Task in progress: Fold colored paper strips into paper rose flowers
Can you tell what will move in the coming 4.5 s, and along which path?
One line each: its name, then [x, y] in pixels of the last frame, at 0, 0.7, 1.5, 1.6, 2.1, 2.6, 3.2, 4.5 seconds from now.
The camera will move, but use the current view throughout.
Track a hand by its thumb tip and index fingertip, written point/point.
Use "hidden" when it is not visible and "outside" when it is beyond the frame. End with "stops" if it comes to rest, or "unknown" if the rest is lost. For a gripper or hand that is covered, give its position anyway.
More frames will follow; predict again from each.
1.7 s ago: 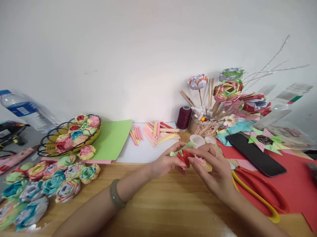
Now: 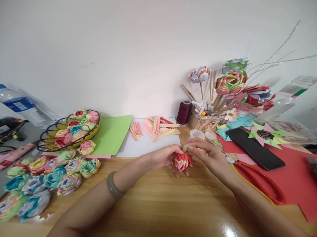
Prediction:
red and pink paper rose with green leaves: [182, 160] [182, 158] [183, 163] [182, 164] [181, 163] [182, 159] [185, 152] [186, 146]
left hand: [183, 154]/[190, 162] [179, 137]/[180, 147] [184, 152]/[180, 152] [183, 153]/[181, 151] [181, 154]/[182, 152] [178, 150]/[179, 149] [179, 146]/[181, 146] [193, 153]/[194, 134]
right hand: [188, 147]/[184, 151] [186, 146]/[188, 153] [183, 151]/[186, 155] [182, 153]/[185, 154] [182, 152]/[185, 154] [188, 150]/[185, 148] [189, 153]/[190, 146] [195, 155]/[190, 147]

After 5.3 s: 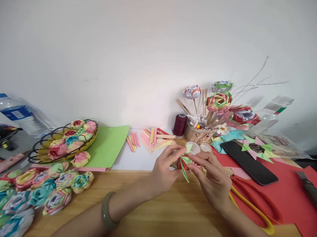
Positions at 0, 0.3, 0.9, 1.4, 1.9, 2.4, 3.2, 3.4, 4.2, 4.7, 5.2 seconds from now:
red and pink paper rose with green leaves: [182, 162] [181, 160] [181, 161] [190, 170] [183, 175] [182, 175] [175, 181] [175, 181] [179, 172] [175, 157] [175, 158]
left hand: [188, 171]/[190, 149] [188, 171]/[186, 148] [193, 175]/[185, 148] [182, 161]/[187, 159] [185, 167]/[187, 165] [182, 166]/[176, 163] [176, 171]/[175, 166] [175, 171]/[174, 167] [186, 172]/[188, 171] [180, 164]/[176, 150] [186, 168]/[178, 153]
right hand: [189, 163]/[187, 154] [187, 165]/[188, 154] [187, 166]/[185, 155] [190, 153]/[187, 159] [182, 159]/[181, 160] [182, 160]/[184, 166] [177, 171]/[180, 172] [179, 172]/[180, 172] [188, 163]/[188, 166] [180, 160]/[182, 167] [181, 161]/[183, 168]

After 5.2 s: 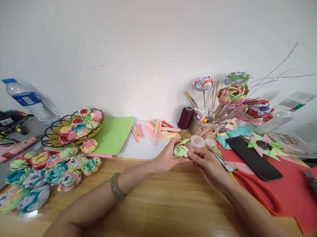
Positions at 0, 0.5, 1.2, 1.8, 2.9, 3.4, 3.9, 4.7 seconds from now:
red and pink paper rose with green leaves: [181, 150] [179, 148] [182, 161] [186, 163] [185, 168] [182, 168] stops
left hand: [192, 160]/[184, 145] [188, 151]/[185, 143] [183, 142]/[191, 154] [191, 150]/[191, 155] [187, 157]/[183, 156] [183, 158]/[181, 157] [180, 160]/[181, 158] [180, 159]/[180, 157]
right hand: [187, 152]/[188, 160] [191, 147]/[191, 153] [189, 150]/[187, 149] [187, 151]/[186, 148] [186, 158]/[187, 158] [183, 159]/[185, 161] [182, 160]/[182, 161] [183, 158]/[182, 161]

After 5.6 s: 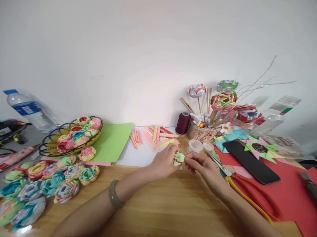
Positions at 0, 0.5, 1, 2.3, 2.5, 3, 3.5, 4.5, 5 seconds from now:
red and pink paper rose with green leaves: [178, 159] [179, 157] [181, 162] [180, 154] [183, 157] [183, 165] [181, 170] [177, 173] [178, 171]
left hand: [180, 164]/[181, 156] [182, 162]/[181, 151] [187, 168]/[182, 154] [180, 152]/[184, 145] [182, 162]/[186, 147] [183, 154]/[183, 156] [184, 160]/[180, 160] [181, 163]/[178, 161] [181, 158]/[179, 158]
right hand: [184, 158]/[186, 166] [187, 156]/[188, 165] [181, 166]/[180, 162] [194, 148]/[189, 145] [190, 152]/[187, 149] [186, 156]/[185, 156] [184, 159]/[185, 163] [181, 164]/[180, 166] [182, 161]/[182, 165]

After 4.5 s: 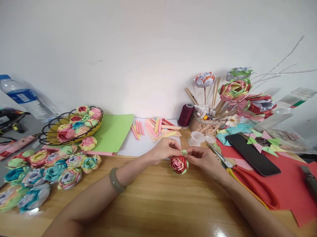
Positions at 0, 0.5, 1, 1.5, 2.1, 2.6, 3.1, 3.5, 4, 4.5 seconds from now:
red and pink paper rose with green leaves: [179, 164] [181, 162] [185, 153] [182, 147] [181, 146] [182, 144] [186, 157] [183, 158] [182, 161] [185, 159]
left hand: [184, 154]/[180, 152] [184, 149]/[181, 149] [190, 154]/[193, 143] [190, 159]/[185, 141] [192, 157]/[185, 140] [173, 131]/[190, 138] [176, 138]/[196, 150] [174, 140]/[195, 149] [173, 142]/[191, 154] [176, 140]/[195, 156]
right hand: [183, 155]/[182, 158] [185, 153]/[184, 157] [196, 150]/[194, 150] [190, 146]/[191, 154] [189, 146]/[191, 156] [192, 149]/[194, 137] [176, 166]/[181, 139] [175, 175]/[182, 140] [176, 173]/[175, 154] [186, 160]/[179, 152]

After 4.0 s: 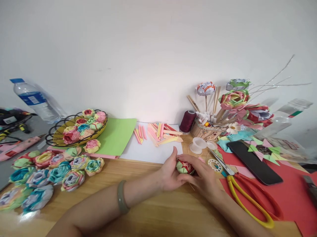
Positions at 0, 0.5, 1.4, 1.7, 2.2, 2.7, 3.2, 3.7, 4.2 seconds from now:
red and pink paper rose with green leaves: [184, 167] [187, 165] [181, 145] [185, 153] [187, 155] [187, 150] [185, 155] [183, 149] [184, 148]
left hand: [174, 147]/[192, 159] [178, 145]/[197, 162] [188, 157]/[184, 135] [193, 165]/[188, 146] [189, 157]/[191, 145] [180, 145]/[186, 141] [181, 146]/[187, 153] [190, 161]/[186, 142] [188, 154]/[185, 138]
right hand: [179, 178]/[177, 159] [188, 166]/[181, 158] [187, 159]/[187, 141] [185, 162]/[187, 141] [186, 161]/[185, 146] [188, 155]/[189, 143] [192, 157]/[188, 144] [192, 157]/[190, 153] [192, 156]/[190, 155]

